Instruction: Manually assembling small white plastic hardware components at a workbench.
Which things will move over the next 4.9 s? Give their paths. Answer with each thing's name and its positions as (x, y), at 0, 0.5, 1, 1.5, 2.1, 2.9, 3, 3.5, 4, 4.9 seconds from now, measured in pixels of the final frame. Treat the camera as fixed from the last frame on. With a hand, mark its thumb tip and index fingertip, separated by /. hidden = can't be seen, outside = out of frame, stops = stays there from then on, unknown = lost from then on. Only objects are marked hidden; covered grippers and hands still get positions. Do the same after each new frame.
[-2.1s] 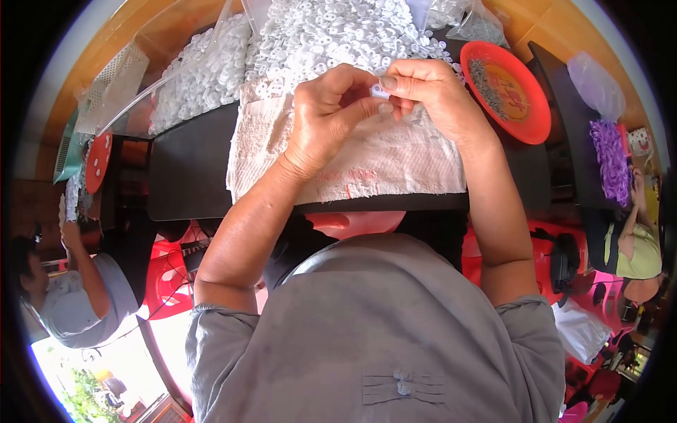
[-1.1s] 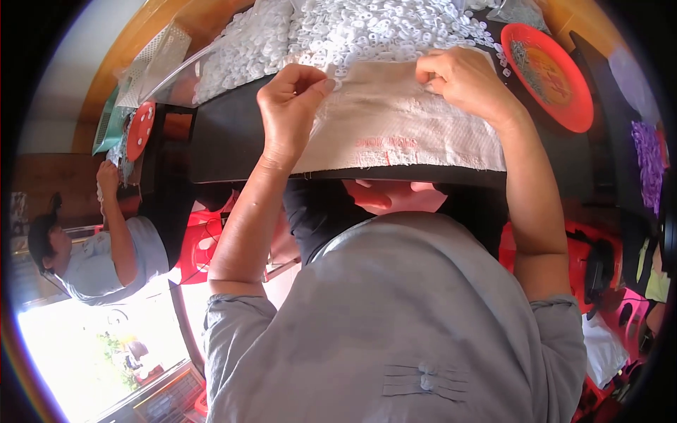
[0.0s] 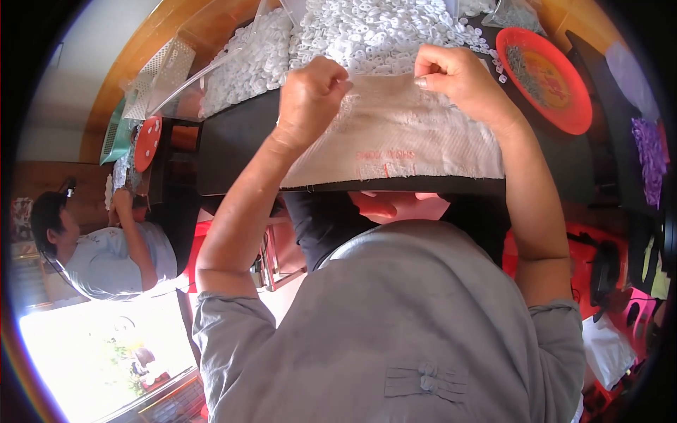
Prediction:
small metal pin: hidden hidden hidden (407, 80) (411, 75) (402, 74) (400, 73) (405, 69) (407, 62) (411, 63)
left hand: (346, 84)/(340, 77) (345, 92)/(340, 84) (345, 90)/(339, 88) (403, 88)/(403, 78) (407, 84)/(406, 82) (394, 73)/(398, 79) (393, 72)/(398, 78) (392, 111)/(388, 105) (396, 65)/(398, 69) (402, 64)/(404, 69)
right hand: (422, 80)/(430, 78) (420, 85)/(427, 82) (417, 86)/(427, 83) (416, 81)/(419, 87) (418, 75)/(424, 85) (410, 74)/(408, 69) (408, 72)/(407, 67) (417, 67)/(418, 64) (415, 64)/(414, 63) (421, 62)/(423, 61)

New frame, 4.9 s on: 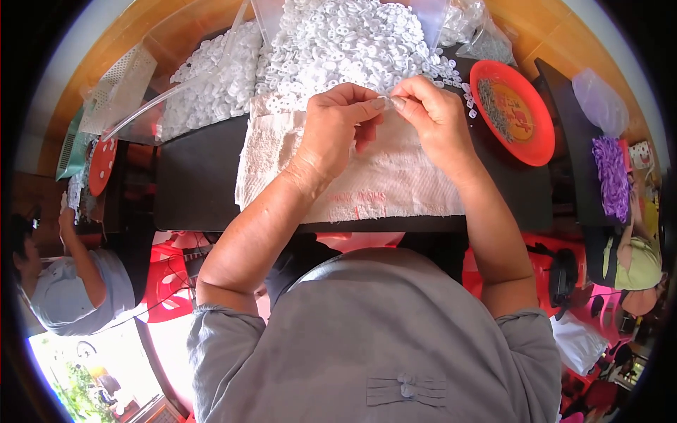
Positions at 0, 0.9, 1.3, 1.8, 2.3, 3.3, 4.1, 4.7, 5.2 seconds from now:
left hand: (379, 101)/(380, 105) (381, 101)/(383, 108) (382, 104)/(383, 110) (377, 103)/(379, 109) (385, 102)/(385, 109) (397, 116)/(394, 118) (401, 119)/(397, 120) unknown
right hand: (399, 100)/(400, 98) (402, 100)/(403, 97) (397, 103)/(399, 101) (392, 99)/(390, 103) (397, 98)/(398, 99) (331, 74)/(332, 68) (333, 62)/(321, 63) (331, 70)/(323, 71) (369, 47)/(371, 42)

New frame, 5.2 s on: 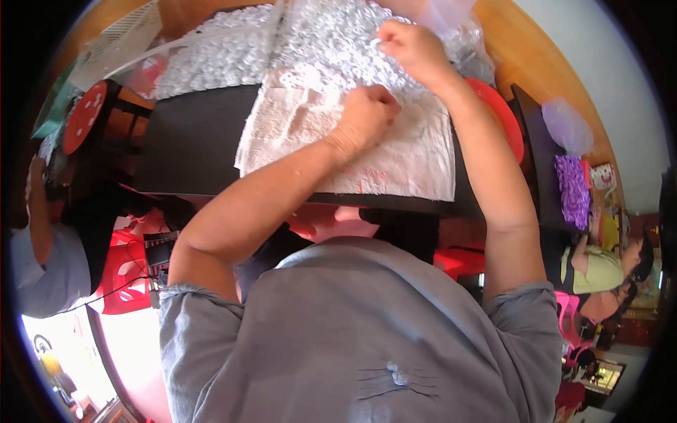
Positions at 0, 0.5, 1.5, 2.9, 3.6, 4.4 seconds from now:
white oval plastic piece: (374, 42) (401, 122) hidden (403, 93) stops
left hand: (398, 111)/(395, 113) (388, 96)/(388, 102) (389, 99)/(388, 103) (389, 89)/(387, 94) (390, 92)/(389, 98) (397, 92)/(393, 102)
right hand: (382, 51)/(384, 47) (420, 120)/(424, 117) (403, 116)/(410, 116) (408, 89)/(402, 96) unknown

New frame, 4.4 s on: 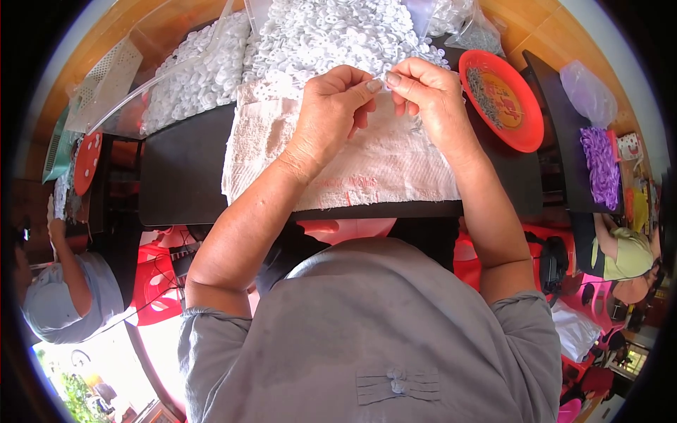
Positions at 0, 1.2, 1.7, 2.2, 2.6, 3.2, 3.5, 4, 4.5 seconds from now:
white oval plastic piece: hidden hidden hidden hidden hidden hidden hidden (361, 115) (395, 115)
left hand: (376, 80)/(376, 92) (351, 72)/(351, 77) (353, 73)/(353, 76) (384, 103)/(386, 84) (378, 94)/(369, 78) (248, 22)/(242, 6) (352, 82)/(351, 71) (355, 110)/(350, 100) (389, 97)/(386, 105)
right hand: (388, 75)/(386, 85) (384, 114)/(382, 109) (380, 113)/(369, 103) (391, 79)/(394, 100) (389, 73)/(390, 96) (418, 126)/(422, 119) (418, 125)/(422, 119) (410, 107)/(416, 103) (396, 111)/(404, 104)

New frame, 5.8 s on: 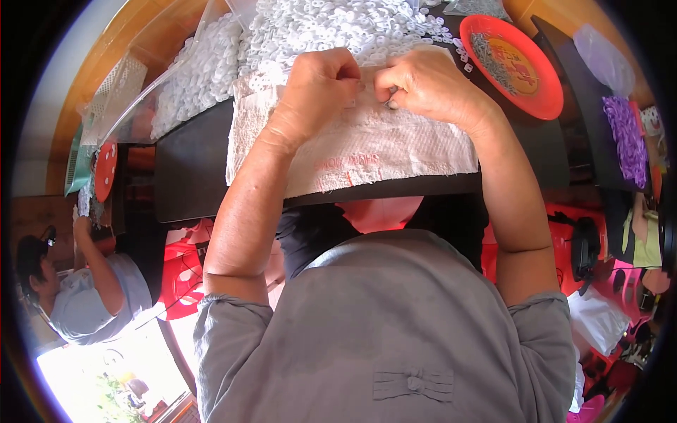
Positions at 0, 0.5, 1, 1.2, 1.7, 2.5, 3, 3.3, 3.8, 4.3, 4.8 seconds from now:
small white plastic ring: hidden (368, 91) (368, 91) (368, 91) (371, 80) (375, 60) (370, 50) (367, 52) hidden hidden hidden
left hand: (358, 84)/(356, 80) (366, 70)/(368, 77) (357, 67)/(363, 75) (355, 63)/(361, 72) (372, 92)/(364, 86) (377, 61)/(373, 57) (360, 52)/(363, 53) (362, 49)/(365, 55) (358, 48)/(362, 52) (368, 54)/(367, 59) (363, 57)/(361, 61)
right hand: (398, 97)/(393, 94) (387, 67)/(388, 63) (381, 66)/(382, 62) (379, 63)/(381, 59) (385, 54)/(389, 52) (386, 48)/(382, 53) (378, 46)/(377, 43) (379, 45)/(377, 44) (386, 40)/(382, 41) (381, 48)/(384, 48) (374, 52)/(372, 56)

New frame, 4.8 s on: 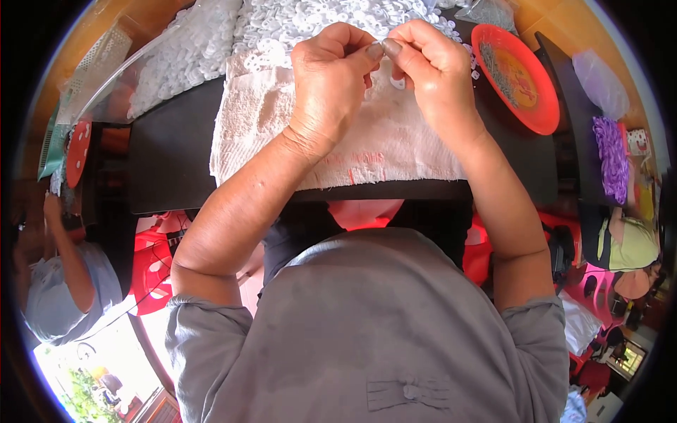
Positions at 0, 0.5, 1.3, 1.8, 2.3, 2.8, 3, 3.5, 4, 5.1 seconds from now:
white oval plastic piece: (398, 82) (398, 82) (398, 82) (401, 86) (404, 90) (400, 73) (398, 65) (393, 44) (391, 44) (396, 42)
left hand: (380, 51)/(377, 55) (368, 43)/(368, 48) (377, 48)/(377, 55) (370, 46)/(370, 50) (376, 45)/(376, 52) stops
right hand: (392, 48)/(389, 51) (407, 49)/(408, 46) (389, 51)/(389, 54) (395, 82)/(406, 79) (413, 90)/(415, 85) (417, 90)/(420, 85) (412, 82)/(418, 80) (401, 40)/(394, 52) (398, 41)/(392, 51) (406, 41)/(399, 48)

